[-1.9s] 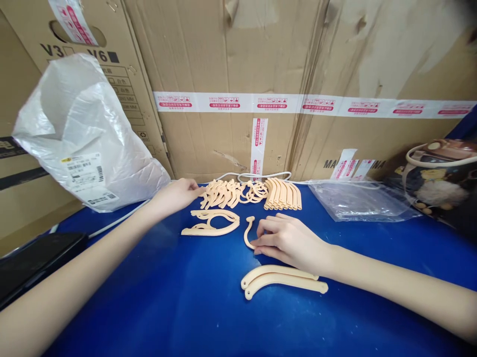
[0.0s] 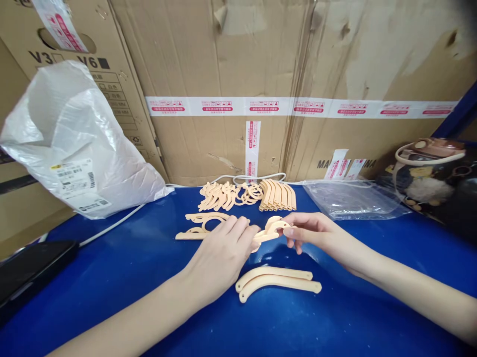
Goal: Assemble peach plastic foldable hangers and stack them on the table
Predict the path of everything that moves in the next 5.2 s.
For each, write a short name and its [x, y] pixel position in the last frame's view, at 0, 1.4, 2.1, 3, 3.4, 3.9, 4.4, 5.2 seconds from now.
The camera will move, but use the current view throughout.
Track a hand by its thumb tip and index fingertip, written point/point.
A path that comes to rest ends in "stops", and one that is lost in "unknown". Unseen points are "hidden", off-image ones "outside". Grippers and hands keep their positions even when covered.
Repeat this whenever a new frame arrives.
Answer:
peach plastic hanger hook: [244, 235] [244, 235] [244, 235] [244, 235] [244, 235] [248, 233] [264, 252] [290, 227]
long curved peach hanger arm: [277, 281] [277, 281] [277, 281] [277, 281] [277, 281] [277, 281] [277, 281] [287, 284]
small peach hanger clip piece: [268, 234] [287, 236] [276, 235] stops
small peach hanger clip piece: [273, 228] [291, 232] [278, 232] stops
left hand: [255, 240]/[256, 234] [252, 250]/[259, 252] [250, 246]/[250, 249] [251, 265]/[235, 277] [247, 250]/[251, 242] [244, 239]/[244, 244] [253, 262]/[259, 261] [261, 282]/[252, 283]
right hand: [282, 230]/[277, 236] [295, 226]/[293, 226] [294, 221]/[291, 219] [286, 240]/[278, 243] [285, 243]/[279, 248] [285, 241]/[281, 247] [280, 256]/[278, 269] [279, 244]/[276, 251]

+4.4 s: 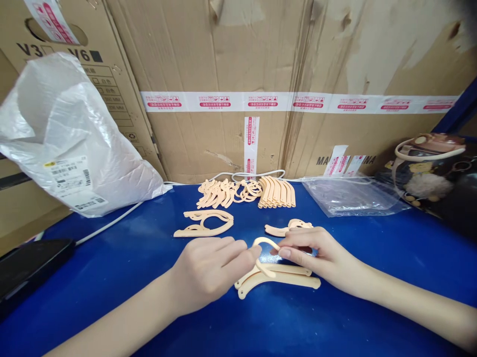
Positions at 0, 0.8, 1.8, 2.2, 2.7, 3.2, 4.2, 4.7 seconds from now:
peach plastic hanger hook: [261, 248] [287, 222] [285, 224] [283, 224] [282, 225] [281, 228] [287, 228] [288, 229]
long curved peach hanger arm: [277, 279] [285, 280] [220, 251] [228, 249] [234, 251] [233, 253] stops
left hand: [251, 258]/[257, 257] [259, 279]/[250, 280] [253, 258]/[238, 264] [254, 252]/[247, 266] [261, 264]/[264, 261] [263, 268]/[268, 250] [264, 267]/[262, 252] [261, 264]/[260, 254]
right hand: [278, 252]/[276, 265] [277, 240]/[274, 247] [274, 243]/[276, 231] [276, 236]/[272, 221] [279, 239]/[271, 220] [278, 240]/[268, 221] [280, 239]/[271, 206] [278, 241]/[273, 209]

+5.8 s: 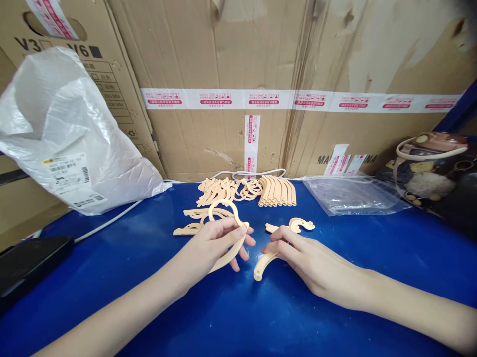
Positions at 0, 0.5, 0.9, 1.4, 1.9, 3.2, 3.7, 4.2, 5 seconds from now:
peach plastic hanger hook: [230, 206] [256, 217] [264, 226] [262, 226] [266, 226] [262, 247] [268, 250] [269, 249] [275, 253]
long curved peach hanger arm: [222, 261] [224, 277] [227, 287] [223, 291] [231, 287] [269, 288] [274, 281] [275, 280] [278, 278]
long curved peach hanger arm: [282, 256] [292, 262] [292, 263] [289, 269] [291, 268] [272, 238] [278, 243] [279, 243] [287, 249]
left hand: [256, 229]/[255, 236] [259, 237]/[266, 235] [266, 247]/[275, 251] [266, 249]/[274, 258] [268, 252]/[268, 279] [266, 291]/[262, 292] [262, 275]/[270, 276] [255, 265]/[274, 272] [248, 253]/[266, 256]
right hand: [288, 257]/[265, 258] [276, 269]/[284, 269] [276, 271]/[282, 271] [276, 274]/[284, 279] [276, 271]/[282, 276] [289, 257]/[279, 261] [291, 256]/[289, 256] [283, 253]/[284, 256] [302, 225]/[305, 226]

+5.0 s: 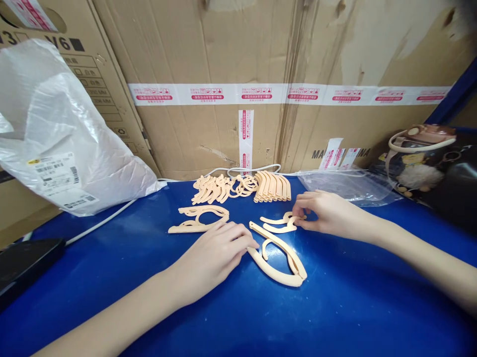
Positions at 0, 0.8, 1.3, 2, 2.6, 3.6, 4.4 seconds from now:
peach plastic hanger hook: [268, 247] [270, 253] [266, 243] [283, 221] [282, 221] [279, 227] [279, 227]
long curved peach hanger arm: [271, 272] [272, 266] [271, 268] [280, 255] stops
long curved peach hanger arm: [280, 243] [273, 238] [272, 231] [285, 209] [284, 208] [283, 215] [283, 215]
small peach hanger clip piece: [282, 228] [275, 253] [234, 236] [245, 238] [243, 250] [243, 259] [246, 257]
left hand: [242, 248]/[260, 251] [249, 252]/[269, 247] [251, 234]/[224, 245] [249, 238]/[247, 254] [263, 264]/[239, 265] [257, 263]/[235, 263] [255, 252]/[241, 274]
right hand: [296, 219]/[298, 220] [274, 241]/[280, 263] [269, 271]/[270, 276] [277, 262]/[268, 253] [275, 258]/[264, 247] [274, 262]/[259, 252] [274, 262]/[265, 254]

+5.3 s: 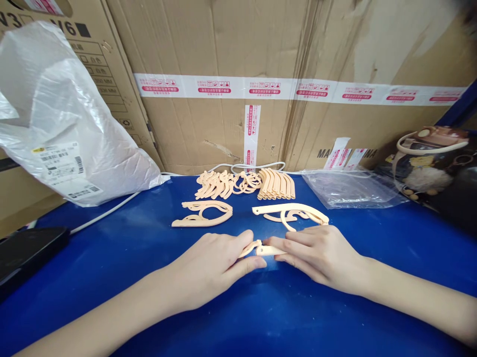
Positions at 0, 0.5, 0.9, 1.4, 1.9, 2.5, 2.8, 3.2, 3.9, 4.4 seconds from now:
peach plastic hanger hook: [285, 220] [283, 224] [282, 226] [283, 227] [282, 227] [279, 229] [272, 227] [272, 232] [270, 212] [272, 209]
long curved peach hanger arm: [285, 251] [285, 252] [285, 252] [285, 255] [285, 256] [284, 263] [276, 247] [279, 255] [266, 279] [269, 279]
long curved peach hanger arm: [289, 207] [288, 212] [286, 217] [286, 216] [286, 216] [283, 217] [271, 214] [270, 221] [279, 205] [283, 204]
small peach hanger clip piece: [248, 248] [250, 254] [251, 256] [247, 259] [246, 260] hidden hidden hidden [248, 259] [267, 259]
left hand: [265, 259]/[241, 265] [263, 258]/[242, 258] [259, 257]/[242, 257] [257, 257]/[241, 261] [256, 257]/[241, 263] [260, 266]/[252, 268] [254, 258]/[243, 262] [258, 271]/[245, 270] [257, 258]/[259, 249] [262, 269]/[267, 272]
right hand: [281, 257]/[266, 243] [280, 260]/[265, 249] [278, 260]/[265, 258] [278, 261]/[263, 257] [277, 263]/[263, 255] [278, 268]/[262, 256] [291, 235]/[284, 229] [289, 226]/[279, 227] [283, 227]/[284, 227] [282, 224]/[289, 226]

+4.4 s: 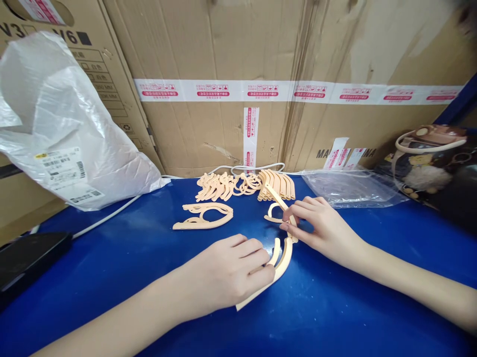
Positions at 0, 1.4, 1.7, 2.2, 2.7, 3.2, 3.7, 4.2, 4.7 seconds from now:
peach plastic hanger hook: [272, 210] [264, 244] [249, 245] [248, 243] [246, 254] [245, 256] hidden hidden hidden
long curved peach hanger arm: [270, 281] [258, 275] [238, 275] [234, 237] [234, 238] [234, 237] hidden hidden hidden
long curved peach hanger arm: [282, 205] [272, 248] [264, 258] [246, 258] [254, 276] [256, 276] [257, 271] [259, 261] [258, 254]
small peach hanger clip piece: [268, 260] hidden hidden [254, 229] [254, 229] [254, 227] hidden hidden hidden
small peach hanger clip piece: [288, 217] [288, 217] [285, 224] [292, 230] [300, 236] [308, 238] [296, 237] [298, 232] [298, 232]
left hand: [263, 271]/[268, 273] [260, 262]/[254, 265] [247, 250]/[253, 248] [235, 240]/[258, 239] [233, 239]/[253, 245] [262, 260]/[264, 251] [266, 278]/[265, 274] [272, 265]/[262, 268] [270, 256]/[261, 264]
right hand: [282, 225]/[289, 227] [284, 242]/[278, 237] [289, 224]/[290, 227] [285, 239]/[271, 232] [295, 214]/[309, 220] [300, 231]/[298, 235] [294, 230]/[294, 232] [295, 233]/[297, 235] [289, 237]/[286, 243]

